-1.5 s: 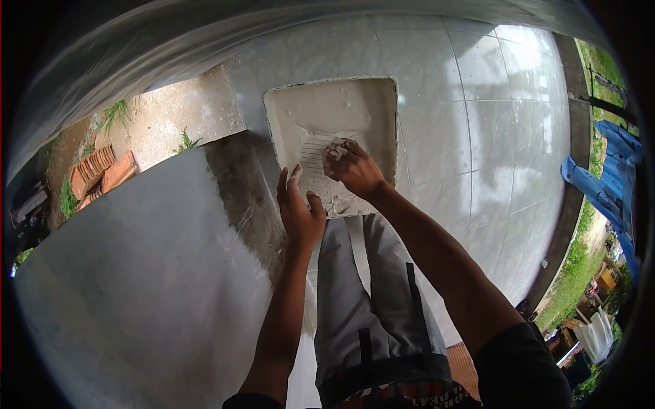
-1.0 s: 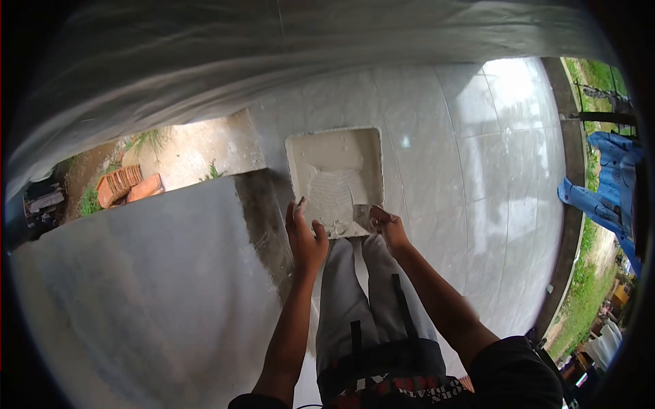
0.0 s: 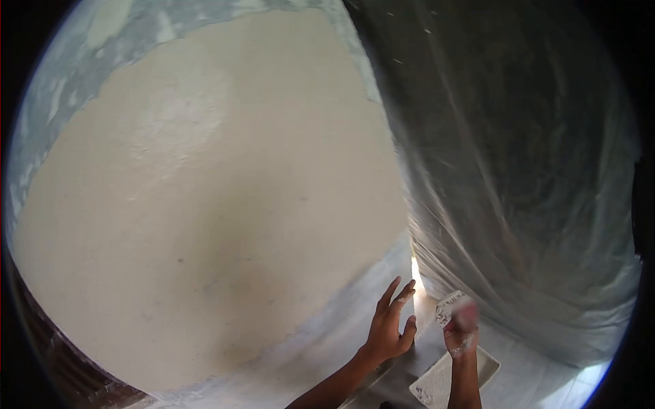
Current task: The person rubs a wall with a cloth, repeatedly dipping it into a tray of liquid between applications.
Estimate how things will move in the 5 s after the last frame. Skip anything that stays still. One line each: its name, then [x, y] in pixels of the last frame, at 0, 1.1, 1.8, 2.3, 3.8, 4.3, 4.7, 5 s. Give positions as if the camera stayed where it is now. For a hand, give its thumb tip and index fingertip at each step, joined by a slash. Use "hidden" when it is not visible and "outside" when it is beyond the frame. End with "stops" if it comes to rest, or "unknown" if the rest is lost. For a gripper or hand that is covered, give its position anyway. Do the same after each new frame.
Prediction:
pink plaster-smeared spreading pad: [455, 310] [252, 43] [267, 57] [257, 46] [273, 96] [277, 92] [263, 45] [294, 122]
left hand: [411, 318]/[412, 291] [291, 309]/[269, 287] [261, 348]/[229, 329] [272, 326]/[236, 308] [267, 358]/[229, 339] [251, 367]/[212, 345] [257, 365]/[217, 341] [264, 369]/[223, 348]
right hand: [458, 320]/[461, 300] [265, 57]/[229, 37] [288, 78]/[249, 41] [284, 76]/[244, 31] [300, 128]/[258, 83] [305, 115]/[260, 72] [289, 73]/[242, 30] [314, 130]/[271, 100]

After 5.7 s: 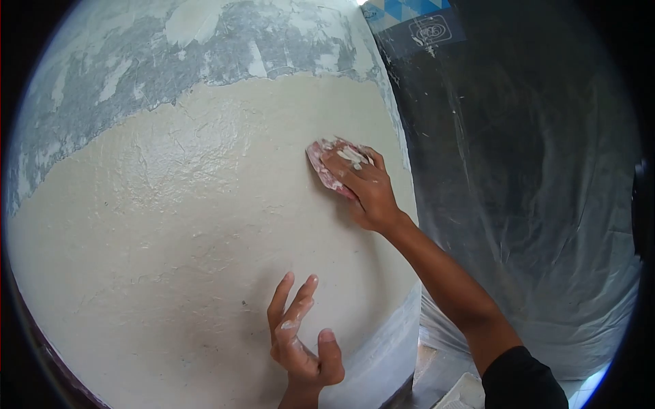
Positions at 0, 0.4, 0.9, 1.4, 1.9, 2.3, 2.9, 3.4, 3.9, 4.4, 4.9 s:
pink plaster-smeared spreading pad: [332, 167] [348, 192] outside outside [438, 394] [430, 402] outside outside [471, 373] [464, 294] [454, 256]
left hand: [326, 329]/[304, 295] [367, 333]/[351, 303] [431, 402]/[437, 387] [428, 406]/[437, 396] [418, 404]/[425, 395] [414, 400]/[421, 392] [415, 405]/[422, 396] [427, 399]/[435, 386] [441, 358]/[446, 341] [421, 293]/[421, 271] [401, 300]/[392, 264]
right hand: [342, 181]/[324, 152] [357, 214]/[345, 184] outside/[450, 408] outside [432, 397]/[438, 390] [424, 404]/[430, 399] outside outside [475, 377]/[473, 369] [464, 298]/[471, 296] [456, 271]/[456, 249]

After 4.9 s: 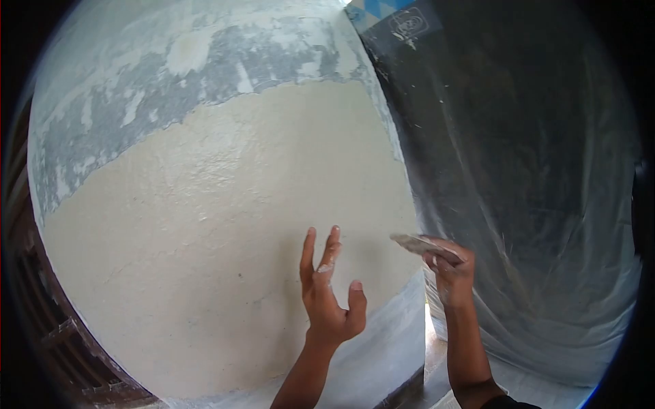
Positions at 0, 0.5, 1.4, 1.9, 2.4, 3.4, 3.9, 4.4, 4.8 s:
pink plaster-smeared spreading pad: [423, 246] [323, 153] [320, 147] [318, 131] [313, 126] [312, 136] [324, 196] [321, 182] [307, 146]
left hand: [352, 279]/[337, 246] [287, 286]/[265, 256] [283, 283]/[261, 255] [295, 277]/[273, 251] [302, 279]/[281, 249] [310, 279]/[288, 251] [309, 277]/[287, 249] stops
right hand: [428, 261]/[423, 239] [342, 162]/[313, 149] [328, 158]/[310, 143] [326, 146]/[309, 131] [319, 144]/[303, 124] [323, 154]/[304, 130] [338, 218]/[316, 191] [331, 207]/[311, 175] [319, 170]/[300, 138]

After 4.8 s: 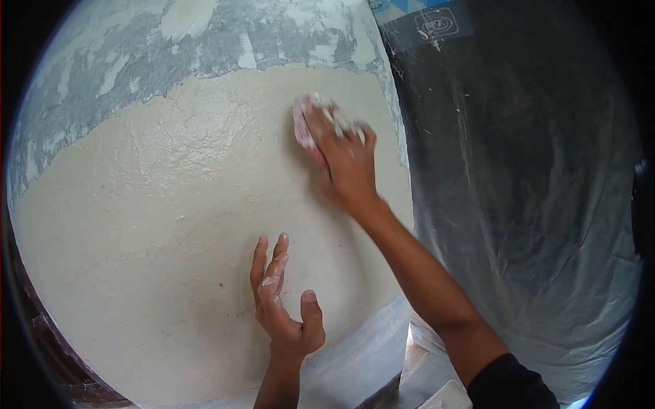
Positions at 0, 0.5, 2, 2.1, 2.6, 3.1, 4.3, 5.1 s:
pink plaster-smeared spreading pad: [314, 126] [330, 149] [315, 172] [331, 197] [333, 177] [336, 212] [299, 87] [435, 373]
left hand: [305, 289]/[282, 254] [306, 293]/[281, 255] [287, 290]/[261, 256] [293, 293]/[268, 257] [308, 284]/[284, 248] [312, 294]/[287, 259] [296, 307]/[269, 269] [425, 343]/[429, 325]
right hand: [324, 157]/[308, 115] [337, 185]/[327, 142] [326, 196]/[306, 169] [340, 214]/[319, 191] [342, 197]/[324, 167] [345, 228]/[329, 207] [309, 110]/[290, 74] [438, 373]/[439, 366]

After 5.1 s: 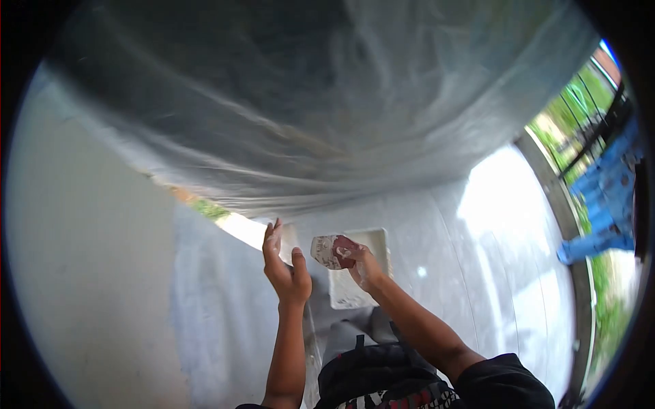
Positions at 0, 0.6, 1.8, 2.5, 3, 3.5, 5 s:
pink plaster-smeared spreading pad: [335, 252] [385, 293] [392, 288] [375, 276] [387, 274] [375, 278] [344, 273]
left hand: [296, 248]/[280, 226] [335, 288]/[328, 274] [333, 288]/[311, 278] [334, 288]/[311, 277] [338, 292]/[314, 277] [337, 288]/[314, 276] [319, 292]/[299, 278]
right hand: [339, 250]/[331, 241] [385, 291]/[386, 289] [391, 286]/[390, 283] [379, 287]/[374, 280] [391, 284]/[379, 280] [379, 288]/[368, 276] [344, 283]/[337, 275]

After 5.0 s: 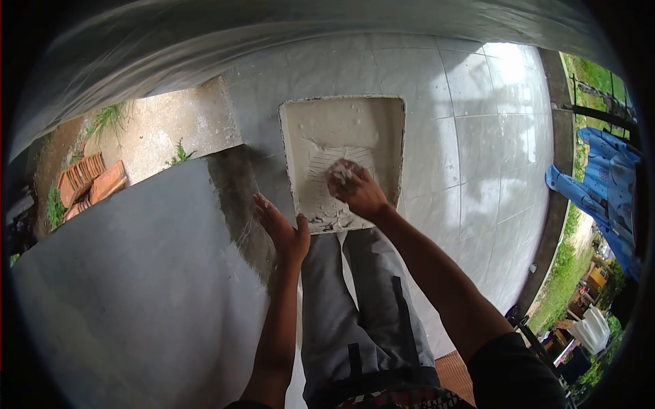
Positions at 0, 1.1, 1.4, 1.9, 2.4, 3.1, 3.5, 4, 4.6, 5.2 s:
pink plaster-smeared spreading pad: [341, 175] [460, 228] [516, 378] hidden hidden hidden hidden hidden hidden hidden
left hand: [300, 215]/[261, 199] [351, 368]/[212, 392] unknown
right hand: [341, 194]/[327, 180] [487, 216]/[467, 193] [560, 346]/[624, 238] unknown

